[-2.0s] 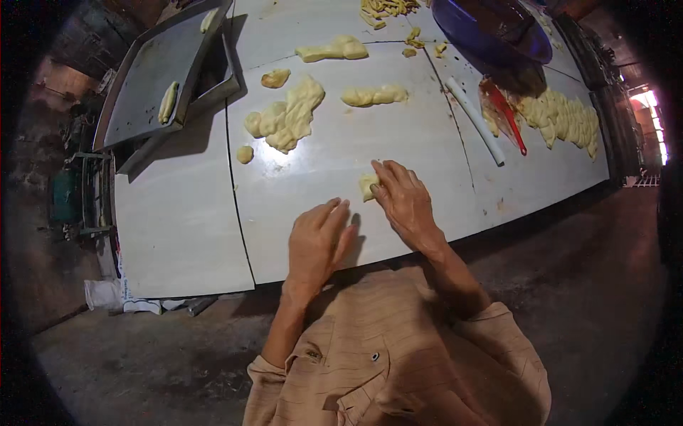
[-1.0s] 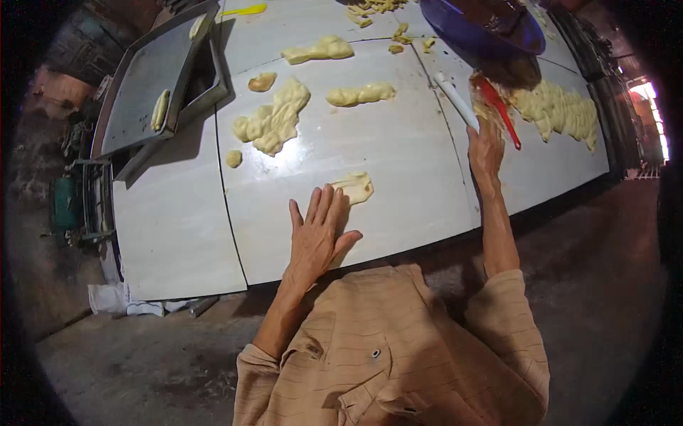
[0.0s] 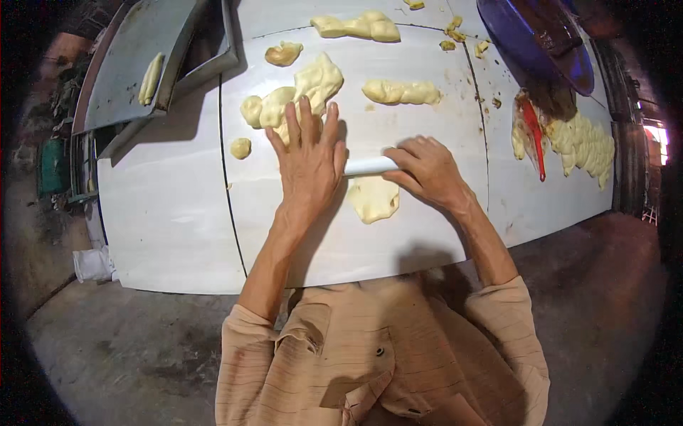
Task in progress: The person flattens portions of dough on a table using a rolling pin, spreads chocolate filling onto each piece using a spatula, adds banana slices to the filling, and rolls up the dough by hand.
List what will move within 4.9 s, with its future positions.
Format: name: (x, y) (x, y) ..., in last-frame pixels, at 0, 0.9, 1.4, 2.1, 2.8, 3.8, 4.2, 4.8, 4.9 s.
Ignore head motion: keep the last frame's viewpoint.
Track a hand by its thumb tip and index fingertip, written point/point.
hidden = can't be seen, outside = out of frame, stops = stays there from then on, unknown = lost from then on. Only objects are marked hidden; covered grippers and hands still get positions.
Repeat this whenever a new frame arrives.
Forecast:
white rolling pin: (365, 166) (380, 235) (373, 175) (427, 130) (439, 142) (449, 137) (515, 163) (515, 156) (515, 156)
left hand: (339, 142)/(329, 103) (367, 244)/(352, 209) (344, 136)/(327, 103) (345, 164)/(339, 130) (380, 221)/(364, 173) (370, 249)/(364, 217) (423, 218)/(430, 191) (465, 202)/(478, 182) (472, 200)/(484, 180)
right hand: (389, 175)/(387, 145) (402, 234)/(397, 209) (389, 141)/(397, 108) (434, 157)/(442, 132) (380, 222)/(391, 174) (451, 154)/(462, 136) (514, 178)/(521, 168) (589, 160)/(583, 168) (590, 161)/(584, 167)

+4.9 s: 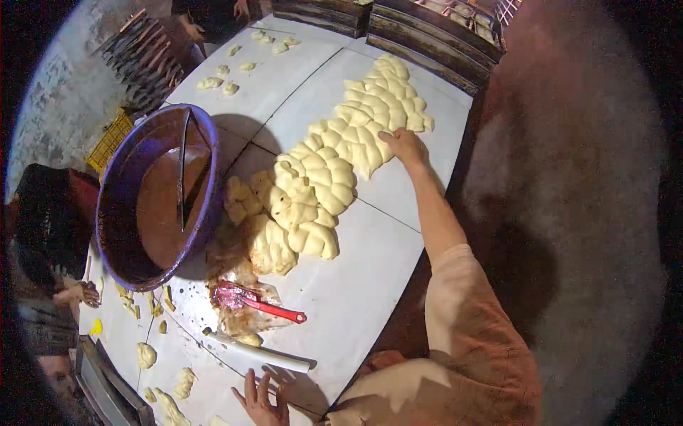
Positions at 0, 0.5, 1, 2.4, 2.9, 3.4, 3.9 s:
pale dough portion: hidden (418, 124) (429, 123) (440, 226) (448, 222) (295, 375) outside
small dough scrap: hidden hidden hidden (430, 249) (392, 255) (351, 261) (351, 261)
left hand: (279, 389)/(267, 374) (302, 329)/(296, 306) (355, 285)/(355, 261) (425, 229)/(430, 204) (372, 240)/(369, 230) (312, 367)/(304, 348) (253, 402)/(222, 389)
right hand: (381, 133)/(391, 138) (386, 136)/(386, 146) (421, 119)/(432, 118) (451, 223)/(451, 211) (464, 212)/(462, 200) (317, 344)/(315, 331) (253, 393)/(254, 383)

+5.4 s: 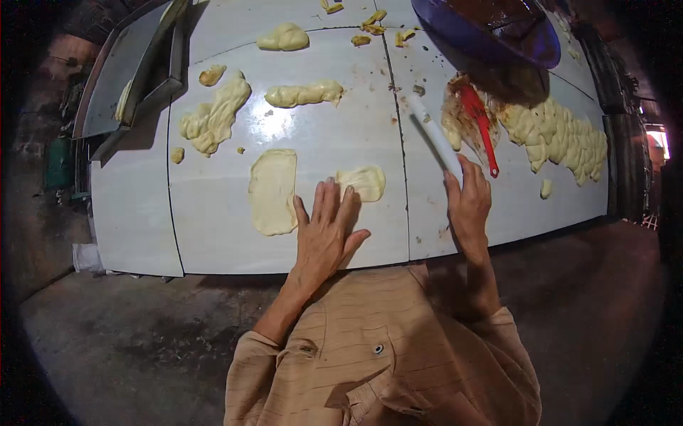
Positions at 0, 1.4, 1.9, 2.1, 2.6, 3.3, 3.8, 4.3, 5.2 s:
white rolling pin: (439, 142) (366, 199) (356, 182) (358, 156) (414, 121) (428, 134) stops
red spatula: (481, 122) (481, 122) (481, 122) (481, 122) (481, 122) (475, 120) (535, 93) (460, 32) (481, 40)
left hand: (364, 231)/(344, 187) (345, 189)/(335, 157) (345, 185)/(328, 154) (333, 137)/(320, 108) (337, 157)/(327, 122) (357, 189)/(332, 149) (354, 235)/(328, 202) (358, 239)/(332, 212) (352, 235)/(331, 212)
right hand: (447, 176)/(457, 154) (385, 208)/(382, 174) (378, 186)/(369, 157) (372, 139)/(374, 107) (413, 150)/(420, 123) (479, 134)/(486, 128) (540, 109)/(538, 101) (471, 26)/(475, 24) (489, 40)/(481, 40)

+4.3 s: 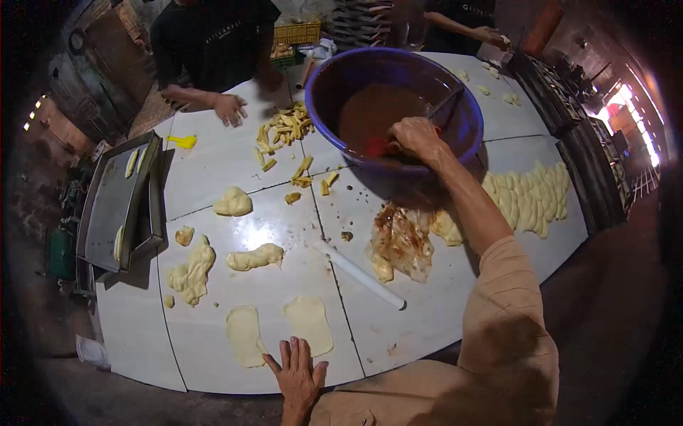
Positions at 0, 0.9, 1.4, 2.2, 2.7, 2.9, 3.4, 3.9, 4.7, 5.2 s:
red spatula: (384, 147) (387, 167) (328, 322) (333, 319) (392, 182) (404, 126) (389, 147) (386, 145) (343, 192) (252, 348)
left hand: (324, 360)/(300, 341) (318, 358)/(296, 343) (324, 355)/(310, 344) (326, 358)/(316, 346) (331, 366)/(324, 352) (330, 370)/(326, 357) (330, 368)/(325, 355) (330, 365)/(324, 354) (319, 368)/(310, 357) (300, 365)/(266, 336)
right hand: (392, 137)/(396, 132) (394, 165)/(391, 162) (350, 316)/(349, 306) (355, 322)/(357, 313) (408, 194)/(408, 187) (417, 124)/(419, 119) (399, 146)/(400, 144) (395, 143)/(395, 139) (365, 184)/(363, 182) (277, 344)/(277, 332)

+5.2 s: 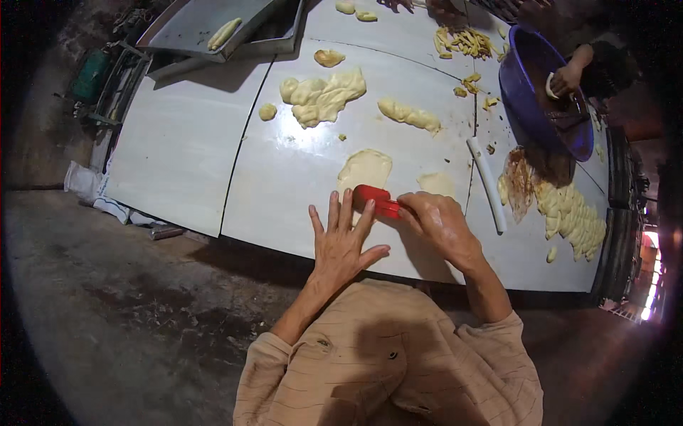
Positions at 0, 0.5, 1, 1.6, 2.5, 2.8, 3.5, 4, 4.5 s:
red spatula: (380, 201) (389, 201) (389, 209) (443, 176) (532, 179) (531, 190) stops
long banana slice: (472, 79) (472, 79) (472, 79) (472, 79) (472, 79) (472, 79) (467, 82) (429, 219) (430, 220)
left hand: (387, 248)/(369, 201) (371, 247)/(354, 202) (367, 248)/(357, 204) (350, 251)/(343, 220) (340, 250)/(336, 232) (337, 257)/(335, 238) (343, 253)/(342, 236) (350, 246)/(351, 228) (403, 235)/(412, 229)
right hand: (405, 209)/(405, 197) (408, 213)/(412, 203) (411, 219)/(414, 210) (462, 195)/(458, 188) (537, 192)/(540, 191) (498, 121)/(501, 112) (476, 93)/(476, 92) (438, 228)/(440, 220) (435, 239)/(438, 229)

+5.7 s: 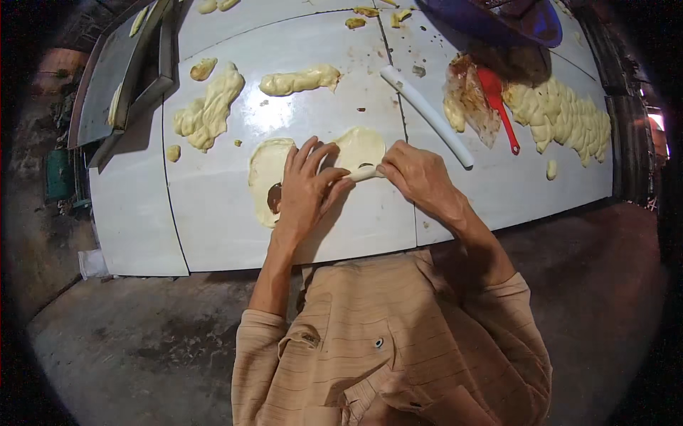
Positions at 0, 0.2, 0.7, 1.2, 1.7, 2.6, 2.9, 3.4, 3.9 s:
pale dough portion: (361, 157) (359, 155) (356, 151) (357, 149) (354, 139) (372, 148) (379, 145) (370, 155) (370, 155)
short banana slice: (403, 15) (403, 15) (403, 15) (403, 15) (403, 15) (403, 15) (403, 15) (403, 21) (309, 166)
left hand: (348, 182)/(344, 169) (343, 179)/(342, 168) (334, 168)/(337, 159) (343, 167)/(343, 153) (339, 152)/(339, 140) (346, 161)/(351, 149) (339, 176)/(342, 150) (275, 241)/(267, 231) (276, 228)/(265, 218)
right hand: (385, 168)/(387, 161) (388, 164)/(384, 155) (382, 154)/(386, 153) (383, 158)/(386, 151) (385, 148)/(384, 135) (392, 157)/(389, 146) (406, 103)/(403, 91) (405, 21)/(410, 21) (320, 167)/(319, 157)

